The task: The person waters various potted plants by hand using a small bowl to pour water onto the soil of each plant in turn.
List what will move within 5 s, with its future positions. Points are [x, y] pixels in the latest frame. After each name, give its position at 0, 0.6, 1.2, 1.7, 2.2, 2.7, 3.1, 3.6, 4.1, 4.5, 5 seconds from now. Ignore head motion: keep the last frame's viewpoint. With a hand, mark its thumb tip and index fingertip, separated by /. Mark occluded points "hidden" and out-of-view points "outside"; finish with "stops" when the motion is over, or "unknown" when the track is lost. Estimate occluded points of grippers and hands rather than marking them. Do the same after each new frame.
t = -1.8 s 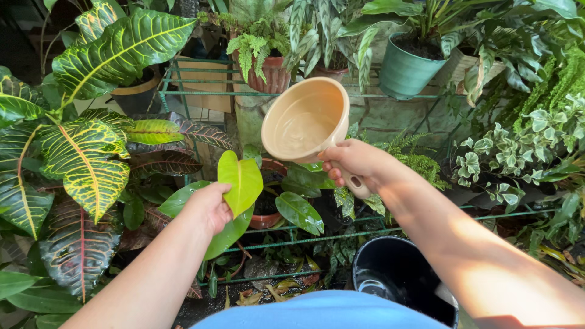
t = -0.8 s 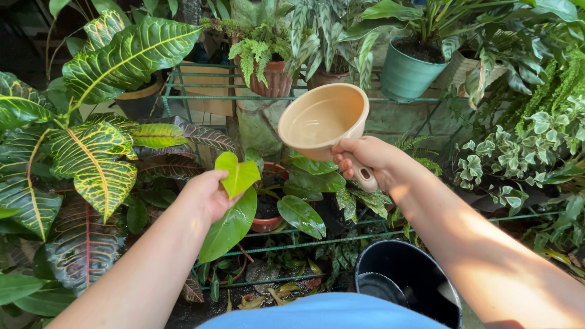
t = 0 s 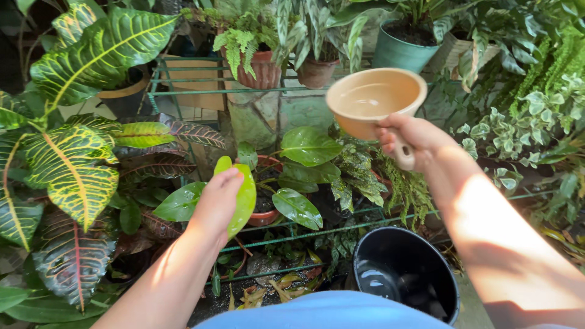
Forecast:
beige plastic water dipper: [376, 102] [410, 122] [423, 124] [416, 117] [410, 128] [413, 132] [413, 125] [423, 126] [415, 122] [445, 129] [450, 112]
left hand: [239, 176]/[240, 170] [266, 176]/[273, 177] [292, 153]/[311, 154] [297, 163]/[317, 166] [288, 176]/[307, 178] [276, 179]/[295, 180] [281, 179]/[299, 180] [279, 181]/[298, 181] [291, 185]/[307, 185] [327, 189]/[340, 187] [369, 200]/[378, 199]
right hand: [380, 122]/[376, 123] [409, 147]/[411, 149] [421, 148]/[424, 150] [422, 130]/[419, 133] [413, 145]/[414, 146] [416, 147]/[413, 149] [407, 151]/[410, 154] [424, 145]/[425, 145] [416, 153]/[418, 156] [451, 147]/[448, 149] [449, 145]/[446, 148]

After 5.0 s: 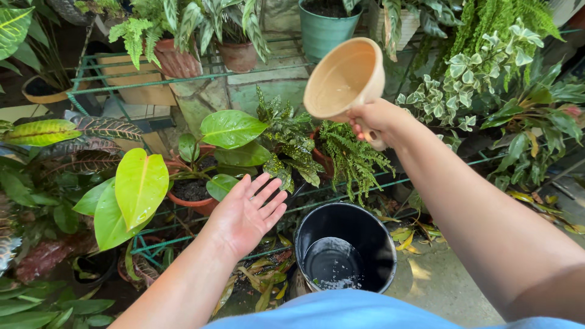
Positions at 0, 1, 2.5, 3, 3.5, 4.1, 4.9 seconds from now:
beige plastic water dipper: [345, 80] [370, 65] [369, 83] [319, 76] [298, 97] [323, 82] [354, 82]
left hand: [247, 176]/[268, 175] [219, 149]/[240, 148] [222, 133]/[242, 136] [215, 137]/[235, 139] [217, 136]/[239, 137] [224, 119]/[246, 122] [236, 122]/[255, 126]
right hand: [350, 114]/[349, 117] [367, 91]/[370, 95] [371, 106]/[371, 112] [332, 105]/[336, 117] [319, 116]/[320, 121] [340, 112]/[343, 127] [362, 110]/[363, 118]

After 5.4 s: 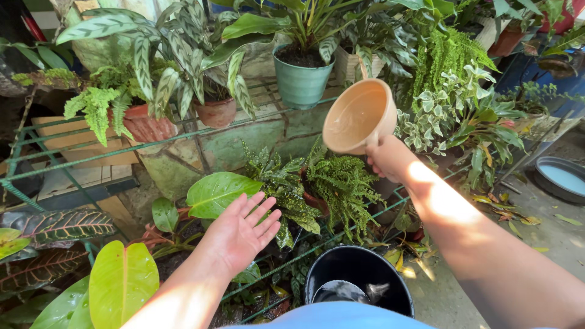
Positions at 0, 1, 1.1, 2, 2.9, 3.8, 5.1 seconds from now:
beige plastic water dipper: [360, 117] [365, 120] [366, 119] [359, 251] [373, 181] [366, 303] [344, 288]
left hand: [244, 196]/[263, 195] [252, 197]/[270, 195] [252, 196]/[270, 195] [269, 209]/[286, 208] [269, 209]/[286, 208] [261, 201]/[283, 203] [249, 115]/[280, 105]
right hand: [366, 148]/[367, 154] [372, 150]/[373, 152] [374, 143]/[374, 149] [383, 253]/[394, 272] [378, 201]/[381, 215] [375, 299]/[374, 309] [413, 134]/[369, 121]

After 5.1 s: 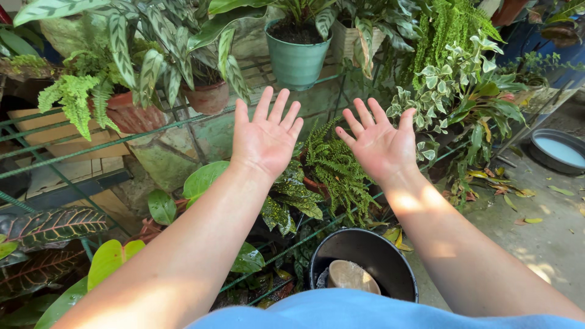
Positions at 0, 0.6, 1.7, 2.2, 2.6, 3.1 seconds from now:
left hand: [238, 99]/[271, 85] [242, 92]/[274, 83] [279, 89]/[280, 89] stops
right hand: [416, 109]/[368, 96] [417, 104]/[369, 94] [383, 97]/[366, 88] [382, 97]/[362, 87] stops

